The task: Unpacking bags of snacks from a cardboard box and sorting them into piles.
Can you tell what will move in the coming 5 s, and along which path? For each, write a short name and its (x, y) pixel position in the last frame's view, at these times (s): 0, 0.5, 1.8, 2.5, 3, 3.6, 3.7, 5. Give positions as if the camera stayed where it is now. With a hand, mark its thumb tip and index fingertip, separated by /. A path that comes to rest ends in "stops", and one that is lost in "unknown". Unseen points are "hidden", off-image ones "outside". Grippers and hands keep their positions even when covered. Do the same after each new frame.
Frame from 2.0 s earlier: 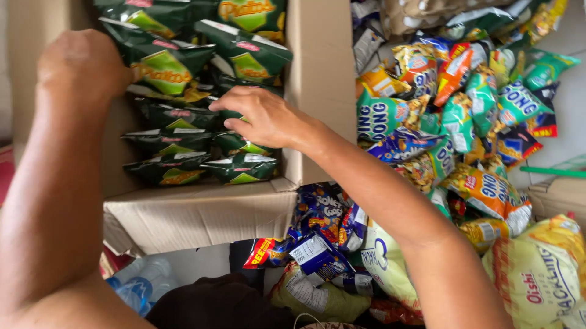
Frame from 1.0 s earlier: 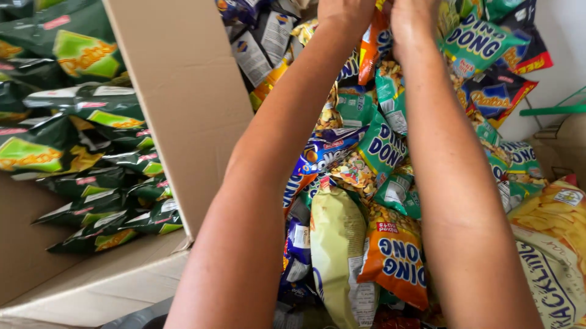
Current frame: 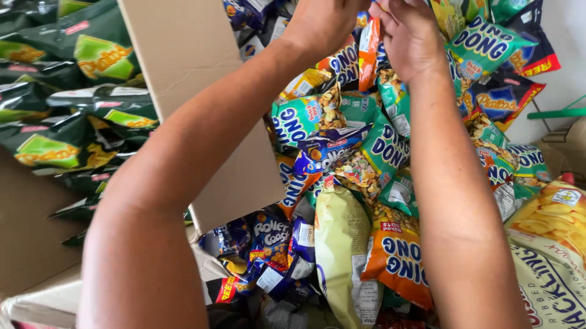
dark green Piattos bag: hidden (268, 37) (89, 169) (108, 156) (74, 192) stops
right hand: (397, 1)/outside (310, 55)/(303, 22) (117, 190)/(127, 164) (137, 151)/(138, 154) (137, 224)/(160, 176) (584, 91)/(558, 77) (574, 97)/(551, 83) (417, 95)/(414, 87)

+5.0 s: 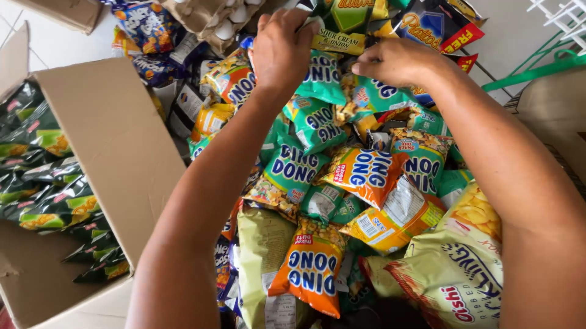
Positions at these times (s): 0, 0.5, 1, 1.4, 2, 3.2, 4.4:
dark green Piattos bag: (343, 20) (167, 117) outside (59, 281) (99, 260) (71, 282) (71, 282)
left hand: (314, 25)/(305, 18) (159, 146)/(153, 138) (42, 285)/(20, 285) (95, 279)/(84, 273) (135, 258)/(125, 252) (281, 104)/(271, 65) (151, 302)/(142, 291)
right hand: (358, 75)/(360, 67) (242, 155)/(231, 127) (98, 254)/(83, 239) (109, 264)/(98, 246) (134, 264)/(144, 258) unknown

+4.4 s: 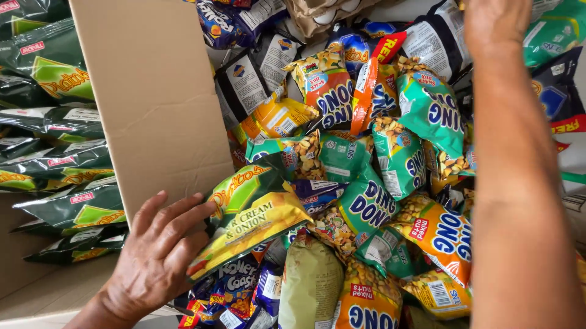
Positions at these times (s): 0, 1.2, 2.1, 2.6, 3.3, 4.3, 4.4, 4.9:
dark green Piattos bag: (249, 215) (235, 212) (252, 205) (252, 198) (259, 192) (267, 227) stops
dark green Piattos bag: hidden outside outside outside (408, 127) (210, 202) (147, 193) outside
dark green Piattos bag: hidden (500, 30) (500, 30) (508, 22) (422, 230) hidden hidden (350, 270)
left hand: (199, 252)/(201, 239) (192, 232)/(195, 218) (207, 227)/(208, 217) (203, 229)/(217, 203) (207, 219)/(217, 204) (186, 241)/(195, 179) (152, 233)/(129, 170) outside
right hand: (498, 4)/(493, 6) (510, 11)/outside (506, 2)/(518, 1) outside/(540, 4) (430, 168)/(446, 176) (266, 237)/(253, 225) (191, 257)/(189, 217) (58, 225)/(37, 206)

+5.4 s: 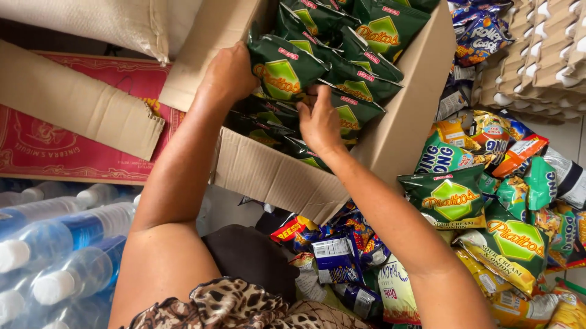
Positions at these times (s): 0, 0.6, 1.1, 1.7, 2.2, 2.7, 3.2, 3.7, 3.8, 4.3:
dark green Piattos bag: (447, 196) (447, 196) (447, 196) (447, 196) (481, 199) (506, 169) (293, 94) (270, 103) (270, 103) (257, 90)
dark green Piattos bag: (284, 71) (288, 86) (283, 87) (284, 74) stops
left hand: (256, 81)/(243, 58) (263, 85)/(256, 84) (268, 88)/(249, 86) (430, 229)/(417, 229) (451, 222)/(431, 176) (434, 172)/(446, 133) (266, 102)/(255, 88) (263, 101)/(237, 99) (263, 100)/(235, 98) (329, 118)/(305, 115)
right hand: (300, 103)/(312, 89) (294, 125)/(304, 116) (296, 137)/(302, 137) (489, 204)/(502, 188) (493, 227)/(497, 201) (491, 210)/(526, 180) (312, 126)/(324, 113) (285, 123)/(293, 127) (285, 122)/(293, 123) (407, 173)/(400, 161)

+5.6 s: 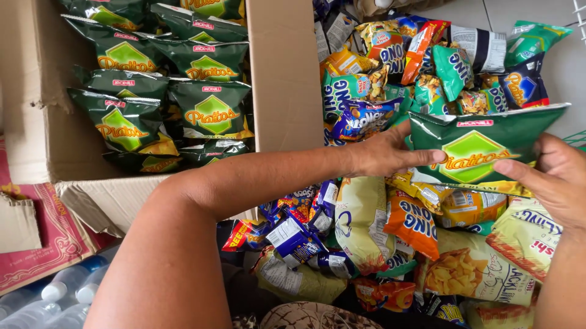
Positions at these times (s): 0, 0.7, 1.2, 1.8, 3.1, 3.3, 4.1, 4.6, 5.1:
dark green Piattos bag: (476, 151) (310, 101) (196, 130) (211, 138) (224, 116) (214, 121) (202, 127) stops
blue Roller Coaster bag: (366, 119) (366, 119) (366, 119) (366, 119) (366, 119) (366, 119) (355, 158) (336, 166) (336, 166)
green Ding Dong bag: (353, 91) (353, 91) (353, 91) (353, 91) (353, 91) (357, 95) (374, 111) (337, 105) (321, 58)
left hand: (438, 157)/(423, 134) (249, 132)/(243, 111) (163, 150)/(151, 137) (179, 152)/(164, 144) (240, 135)/(222, 142) (239, 141)/(222, 147) (363, 129)/(390, 98) (348, 93)/(357, 71) (377, 105)/(403, 74)
right hand: (500, 165)/(499, 143) (316, 145)/(311, 114) (221, 150)/(237, 132) (215, 126)/(218, 120) (214, 67)/(214, 62) (259, 69)/(255, 56) (378, 169)/(370, 151) (379, 169)/(371, 146) (394, 162)/(398, 145)

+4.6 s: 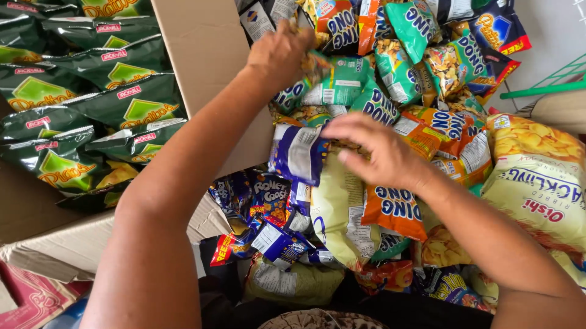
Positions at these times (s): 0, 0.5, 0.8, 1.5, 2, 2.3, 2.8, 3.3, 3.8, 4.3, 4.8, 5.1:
dark green Piattos bag: hidden (356, 109) (356, 109) (351, 106) (349, 107) (364, 97) (351, 129) (341, 143) (100, 190) (24, 192) (53, 214) (73, 203)
green Ding Dong bag: (298, 82) (269, 31) stops
green Ding Dong bag: (341, 82) (341, 82) (360, 73) (302, 52) (298, 43) (316, 32) outside stops
left hand: (304, 68)/(309, 41) (340, 74)/(361, 33) (352, 87)/(374, 71) (303, 8)/(297, 7) (299, 5)/(287, 0) (320, 28)/(314, 4) (333, 84)/(351, 64) (276, 138)/(273, 115) (99, 185)/(55, 165) outside (26, 236)/(4, 239) (26, 233)/outside
right hand: (341, 155)/(327, 133) (363, 138)/(367, 117) (346, 169)/(343, 153) (372, 92)/(359, 81) (348, 96)/(361, 88) (382, 93)/(386, 88) (402, 103)/(398, 102) (361, 91)/(369, 94) (28, 179)/outside (109, 199)/(99, 172) (118, 208)/(129, 201) (118, 205)/(126, 197)

